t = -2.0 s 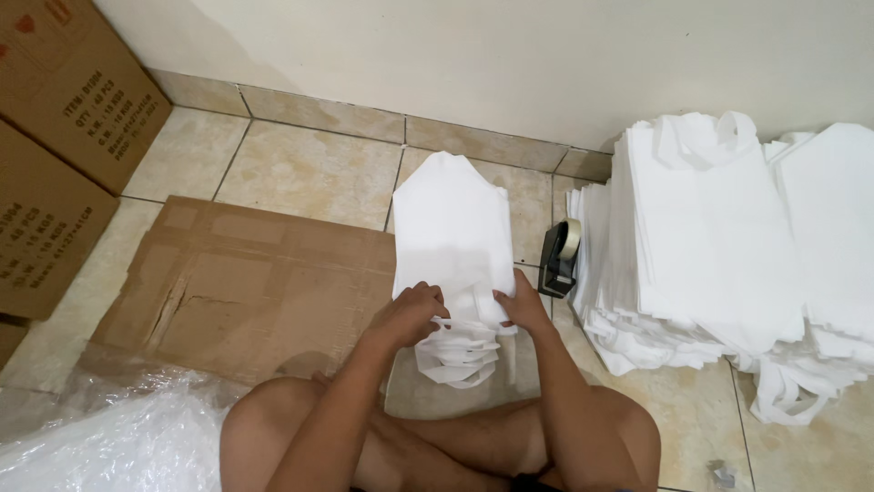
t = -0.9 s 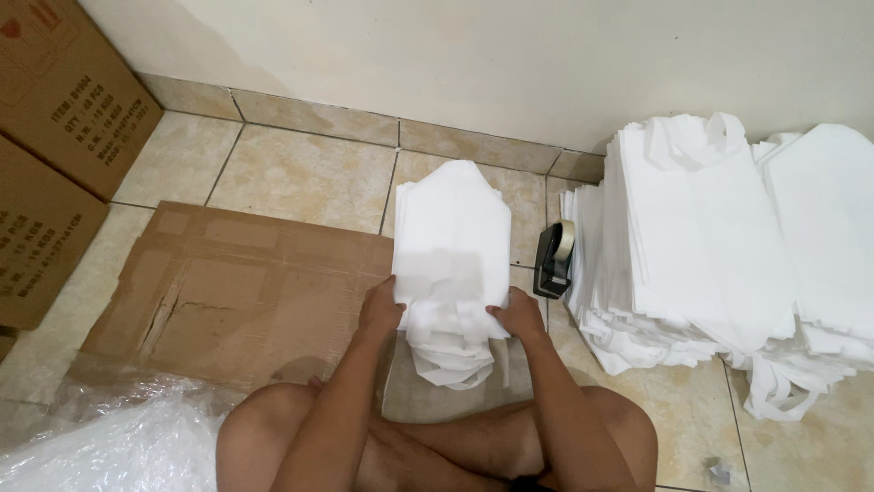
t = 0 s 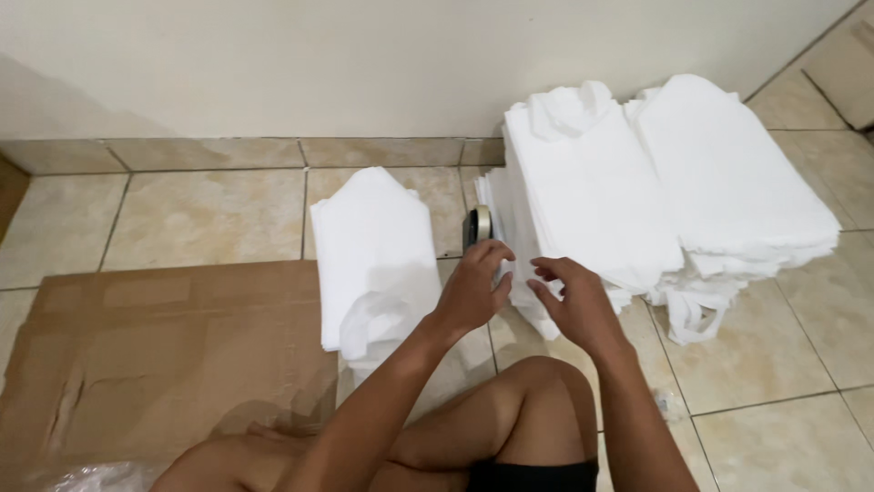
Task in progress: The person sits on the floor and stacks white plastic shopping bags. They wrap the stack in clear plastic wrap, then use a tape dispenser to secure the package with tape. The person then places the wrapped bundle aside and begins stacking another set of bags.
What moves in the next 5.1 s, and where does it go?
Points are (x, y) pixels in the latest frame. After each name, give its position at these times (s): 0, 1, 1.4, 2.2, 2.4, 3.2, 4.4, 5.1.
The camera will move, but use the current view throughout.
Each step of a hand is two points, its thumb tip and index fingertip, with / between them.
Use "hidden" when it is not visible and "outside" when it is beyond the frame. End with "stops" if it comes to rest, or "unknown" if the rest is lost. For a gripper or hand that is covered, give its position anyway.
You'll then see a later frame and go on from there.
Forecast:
single white shopping bag: (597, 184) (722, 235) (729, 301) (378, 184) (372, 163) (385, 203) (383, 256) (380, 253)
left hand: (507, 277)/(513, 260) (555, 313)/(561, 303) (504, 357)/(504, 340) (310, 219)/(314, 213) (236, 213)/(288, 208) (376, 339)/(391, 329) (349, 317)/(330, 303) (341, 315)/(325, 305)
right hand: (533, 285)/(531, 263) outside outside (452, 255)/(461, 214) (437, 224)/(445, 196) (432, 246)/(433, 225) (424, 302)/(434, 286) (431, 295)/(436, 282)

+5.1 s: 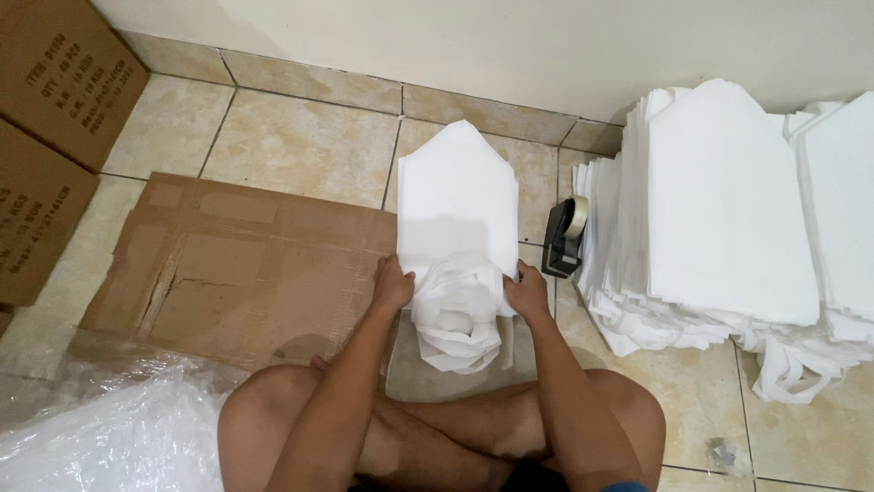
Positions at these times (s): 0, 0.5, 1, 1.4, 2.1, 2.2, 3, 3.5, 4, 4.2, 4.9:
left hand: (410, 272)/(395, 257) (412, 264)/(399, 248) (415, 262)/(392, 243) (415, 276)/(395, 236) (411, 275)/(396, 239) (412, 274)/(396, 239) (444, 273)/(423, 257) (440, 268)/(399, 241) (441, 270)/(395, 252) (442, 271)/(394, 252) (450, 272)/(423, 243)
right hand: (506, 275)/(512, 262) (500, 266)/(511, 251) (524, 272)/(526, 249) (500, 347)/(521, 265) (476, 294)/(496, 278) (479, 291)/(498, 279) (481, 279)/(495, 279) (478, 278)/(518, 267) stops

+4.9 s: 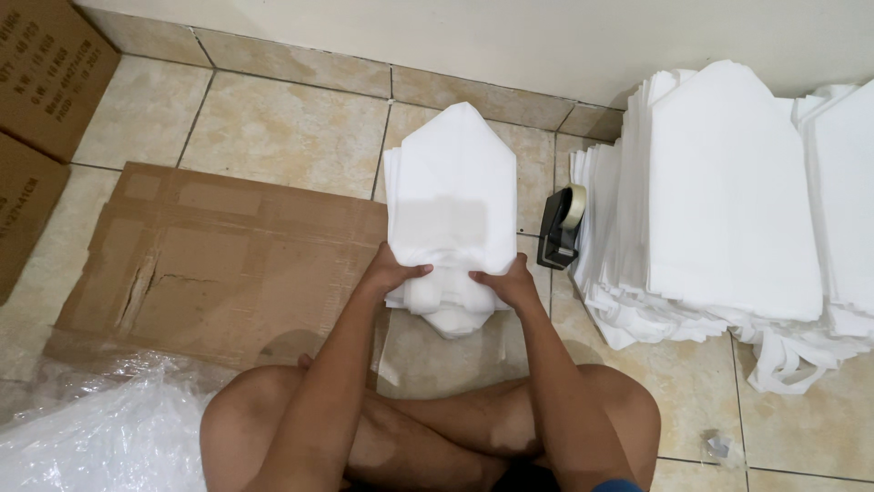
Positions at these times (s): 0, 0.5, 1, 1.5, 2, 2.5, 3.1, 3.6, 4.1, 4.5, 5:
left hand: (441, 266)/(413, 234) (443, 274)/(417, 233) (443, 281)/(416, 240) (430, 247)/(415, 236) (456, 261)/(417, 244) (468, 277)/(433, 268) (469, 275)/(436, 271) (465, 282)/(430, 280) (460, 286)/(424, 283) (460, 283)/(424, 276) (459, 282)/(421, 276)
right hand: (472, 271)/(511, 256) (475, 271)/(495, 253) (472, 275)/(501, 247) (551, 248)/(514, 238) (503, 257)/(499, 248) (481, 258)/(523, 266) (494, 271)/(523, 267) (489, 281)/(540, 264) (504, 269)/(546, 275) (502, 264)/(521, 265) (501, 266)/(519, 264)

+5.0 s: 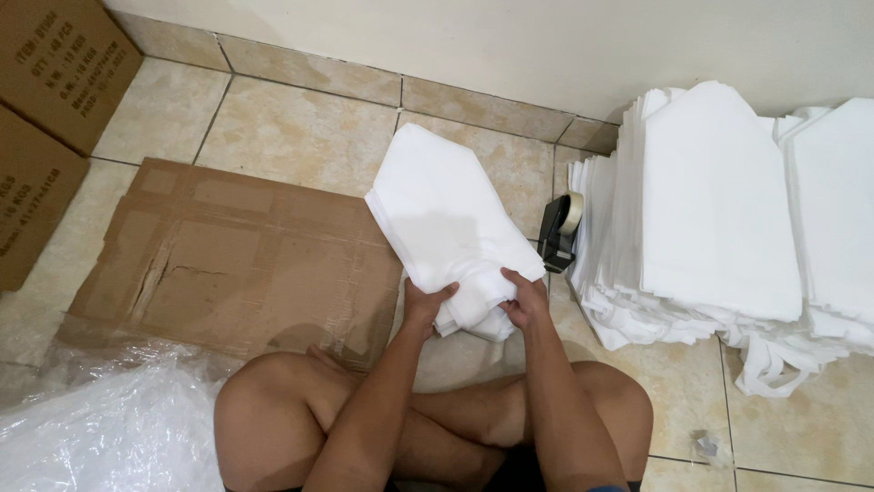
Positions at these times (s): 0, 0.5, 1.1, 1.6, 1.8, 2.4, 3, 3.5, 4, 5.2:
stack of white bags: (451, 228) (458, 228) (468, 222) (488, 225) (514, 205) (457, 220) (454, 226) (451, 228) (452, 227) (451, 234)
left hand: (461, 278)/(424, 274) (419, 259)/(421, 273) (409, 254)/(386, 241) (407, 205)/(411, 192) (408, 209)/(411, 195) (393, 198)/(385, 188) (415, 212)/(374, 210) (415, 224)/(374, 218) (424, 240)/(400, 234) (416, 254)/(393, 248)
right hand: (501, 265)/(518, 264) (512, 260)/(529, 260) (532, 242)/(551, 236) (555, 250)/(576, 240) (581, 225)/(602, 205) (465, 302)/(446, 286) (462, 309)/(444, 293) (523, 282)/(539, 288) (515, 280)/(517, 294) (496, 272)/(526, 282)

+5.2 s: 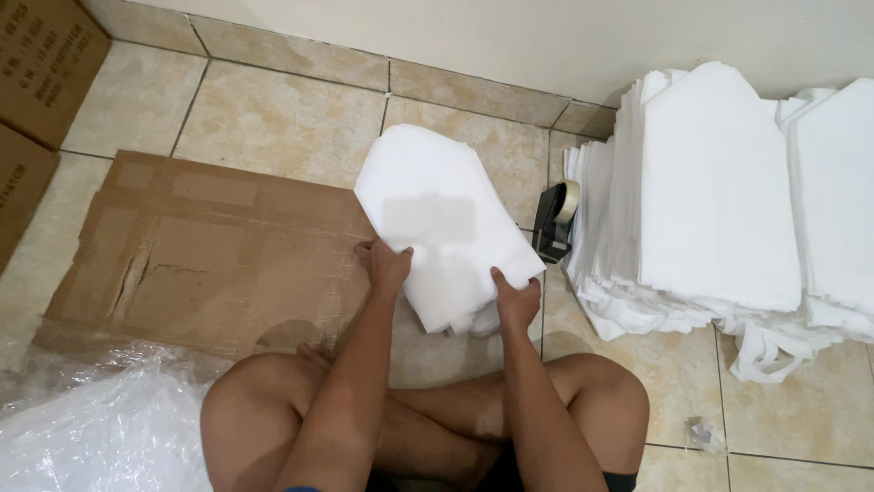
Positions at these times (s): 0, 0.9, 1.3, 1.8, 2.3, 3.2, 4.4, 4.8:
stack of white bags: (445, 228) (445, 232) (439, 249) (448, 239) (447, 233) (451, 225) (442, 251) (430, 250)
left hand: (409, 249)/(385, 243) (427, 244)/(409, 235) (411, 265)/(401, 243) (420, 263)/(413, 235) (409, 252)/(393, 216) (418, 256)/(393, 213) (407, 244)/(387, 232) (393, 256)/(386, 217)
right hand: (492, 267)/(523, 276) (485, 273)/(515, 274) (494, 248)/(515, 247) (487, 266)/(508, 231) (478, 268)/(496, 229) (485, 257)/(503, 231) (482, 257)/(505, 240) (513, 232)/(516, 230)

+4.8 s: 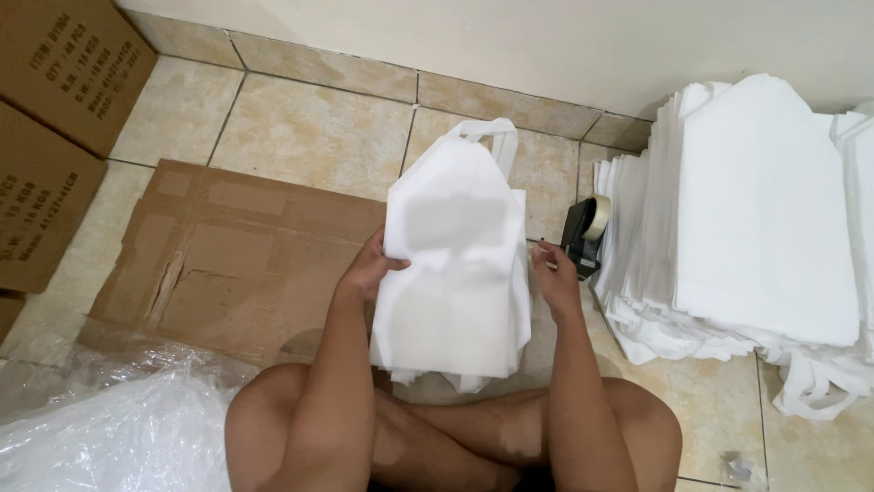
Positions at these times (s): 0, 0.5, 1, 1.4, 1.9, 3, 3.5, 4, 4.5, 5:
stack of white bags: (453, 262) (459, 282) (458, 281) (458, 270) (460, 258) (466, 251) (467, 252) (465, 250) (473, 245) (487, 246)
left hand: (416, 268)/(410, 229) (420, 278)/(420, 262) (414, 279)/(405, 272) (414, 272)/(413, 240) (417, 250)/(407, 225) (443, 301)/(394, 268) (450, 303)/(413, 259) (453, 301)/(425, 267) (499, 308)/(451, 260) (511, 327)/(495, 265)
right hand: (538, 246)/(541, 243) (538, 178)/(537, 162) (530, 116)/(498, 129) (489, 192)/(482, 189) (523, 202)/(519, 203) (495, 261)/(534, 245) (499, 260)/(532, 250) (493, 262)/(513, 214) (456, 255)/(483, 252) (466, 267)/(488, 261)

